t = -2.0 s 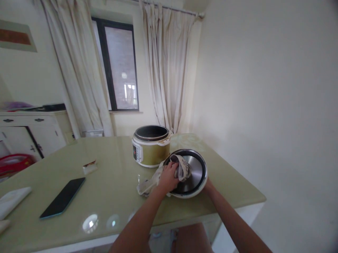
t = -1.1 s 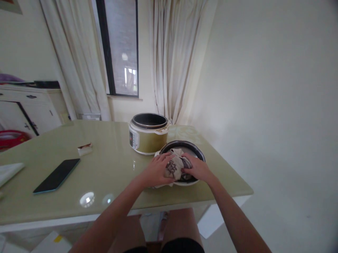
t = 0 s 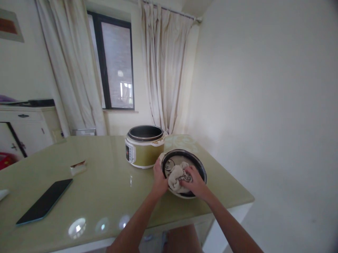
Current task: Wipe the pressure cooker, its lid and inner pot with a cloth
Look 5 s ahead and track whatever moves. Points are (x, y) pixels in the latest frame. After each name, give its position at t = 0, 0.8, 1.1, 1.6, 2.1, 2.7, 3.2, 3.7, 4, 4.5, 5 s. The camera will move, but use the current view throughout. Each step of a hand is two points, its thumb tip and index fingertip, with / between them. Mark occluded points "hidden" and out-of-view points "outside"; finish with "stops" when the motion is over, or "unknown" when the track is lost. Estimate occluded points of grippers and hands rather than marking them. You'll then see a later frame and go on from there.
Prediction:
pressure cooker lid: (184, 174) (177, 174) (178, 174) (179, 174) (179, 172) (182, 176) (179, 175) (178, 173) (178, 173) stops
white patterned cloth: (179, 177) (170, 177) (181, 168) (175, 182) (170, 176) (187, 171) (177, 183) (173, 162) (183, 165) (174, 181) (179, 162)
left hand: (173, 172)/(160, 156) (164, 178)/(151, 165) (164, 180)/(153, 162) (162, 178)/(152, 164) (161, 174)/(155, 165) (163, 172)/(157, 163) (160, 172)/(156, 163) stops
right hand: (181, 180)/(182, 175) (164, 182)/(167, 173) (179, 173)/(176, 161) (174, 188)/(170, 175) (165, 180)/(163, 170) (180, 171)/(178, 162) (171, 186)/(170, 176) (167, 159)/(170, 153) (177, 164)/(179, 157) (168, 188)/(165, 177) (173, 159)/(175, 154)

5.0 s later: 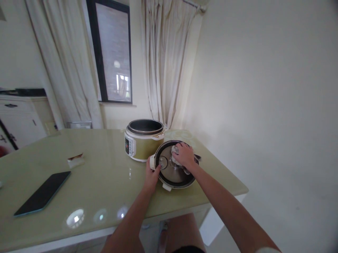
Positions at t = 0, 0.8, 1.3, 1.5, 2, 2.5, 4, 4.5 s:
white patterned cloth: (179, 156) (184, 166) (171, 172) (173, 168) (169, 156) (177, 166) (170, 161) (178, 156)
right hand: (173, 153)/(175, 148) (179, 168)/(178, 162) (163, 174)/(163, 167) (165, 166)/(166, 160) (162, 153)/(163, 149) (171, 169)/(171, 160) (161, 161)/(162, 156) (170, 154)/(170, 151)

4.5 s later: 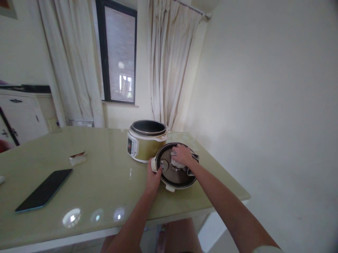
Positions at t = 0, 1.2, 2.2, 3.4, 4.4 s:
pressure cooker lid: (177, 166) (177, 166) (177, 166) (177, 166) (162, 174)
white patterned cloth: (180, 158) (171, 161) (170, 161) (175, 173) (168, 177)
left hand: (161, 166)/(154, 158) (161, 166)/(154, 158) (160, 167)/(153, 158) (160, 167)/(153, 158) (182, 184)/(186, 174)
right hand: (172, 156)/(172, 152) (163, 159)/(164, 155) (162, 159)/(163, 155) (166, 172)/(168, 166) (186, 164)/(178, 168)

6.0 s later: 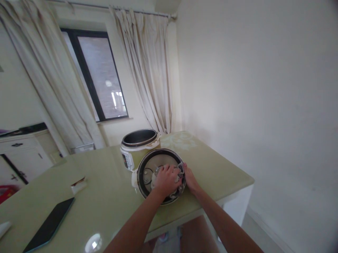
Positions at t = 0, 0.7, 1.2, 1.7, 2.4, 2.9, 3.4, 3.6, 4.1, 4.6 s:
white patterned cloth: (167, 180) (160, 172) (168, 184) (173, 167) (160, 169) (172, 176) (163, 194) (157, 186) (157, 169) (167, 175)
left hand: (180, 178)/(178, 172) (167, 167)/(165, 165) (181, 180)/(178, 178) (179, 165)/(182, 159) (166, 161)/(163, 157) (181, 170)/(177, 170) (176, 200)/(171, 189) (162, 195)/(167, 182) (161, 167)/(163, 158) (176, 176)/(176, 167)
right hand: (184, 163)/(177, 169) (180, 164)/(175, 166) (185, 164)/(177, 168) (183, 164)/(176, 165) (182, 163)/(174, 167) (183, 164)/(177, 167) (181, 165)/(176, 167) (180, 165)/(174, 168) (176, 170)/(172, 167) (177, 170)/(173, 172)

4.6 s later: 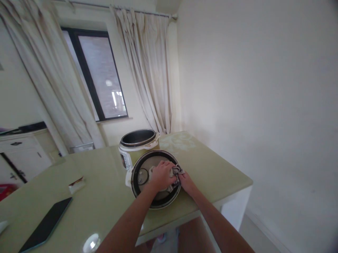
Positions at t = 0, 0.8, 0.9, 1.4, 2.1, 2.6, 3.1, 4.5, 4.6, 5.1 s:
white patterned cloth: (165, 176) (155, 182) (153, 175) (164, 176) (155, 183) (159, 170) (161, 184) (156, 184) (155, 182) (167, 174)
left hand: (174, 177)/(175, 168) (158, 184)/(164, 175) (156, 174)/(160, 166) (173, 176)/(175, 168) (160, 188)/(165, 182) (167, 166)/(168, 159) (170, 191)/(174, 185) (162, 190)/(165, 187) (159, 184)/(163, 180) (175, 172)/(176, 166)

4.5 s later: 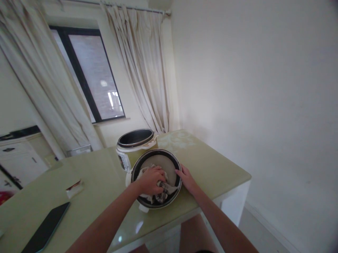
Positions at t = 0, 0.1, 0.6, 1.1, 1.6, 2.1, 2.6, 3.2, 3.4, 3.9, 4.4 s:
white patterned cloth: (156, 184) (154, 182) (166, 173) (160, 185) (156, 186) (158, 171) (160, 185) (152, 185) (152, 183) (164, 175) (157, 185)
left hand: (162, 189)/(164, 186) (158, 184)/(162, 179) (174, 171)/(175, 164) (169, 191)/(171, 189) (162, 189)/(169, 179) (166, 166)/(164, 157) (168, 190)/(172, 182) (157, 188)/(162, 183) (156, 183)/(161, 178) (170, 173)/(176, 163) (164, 190)/(167, 185)
right hand: (175, 168)/(172, 165) (175, 169)/(172, 165) (182, 163)/(172, 165) (178, 165)/(172, 167) (175, 170)/(172, 166) (176, 167)/(171, 164) (177, 166)/(172, 167) (174, 173)/(170, 166) (174, 173)/(170, 167) (173, 176)/(170, 167) (173, 176)/(169, 166)

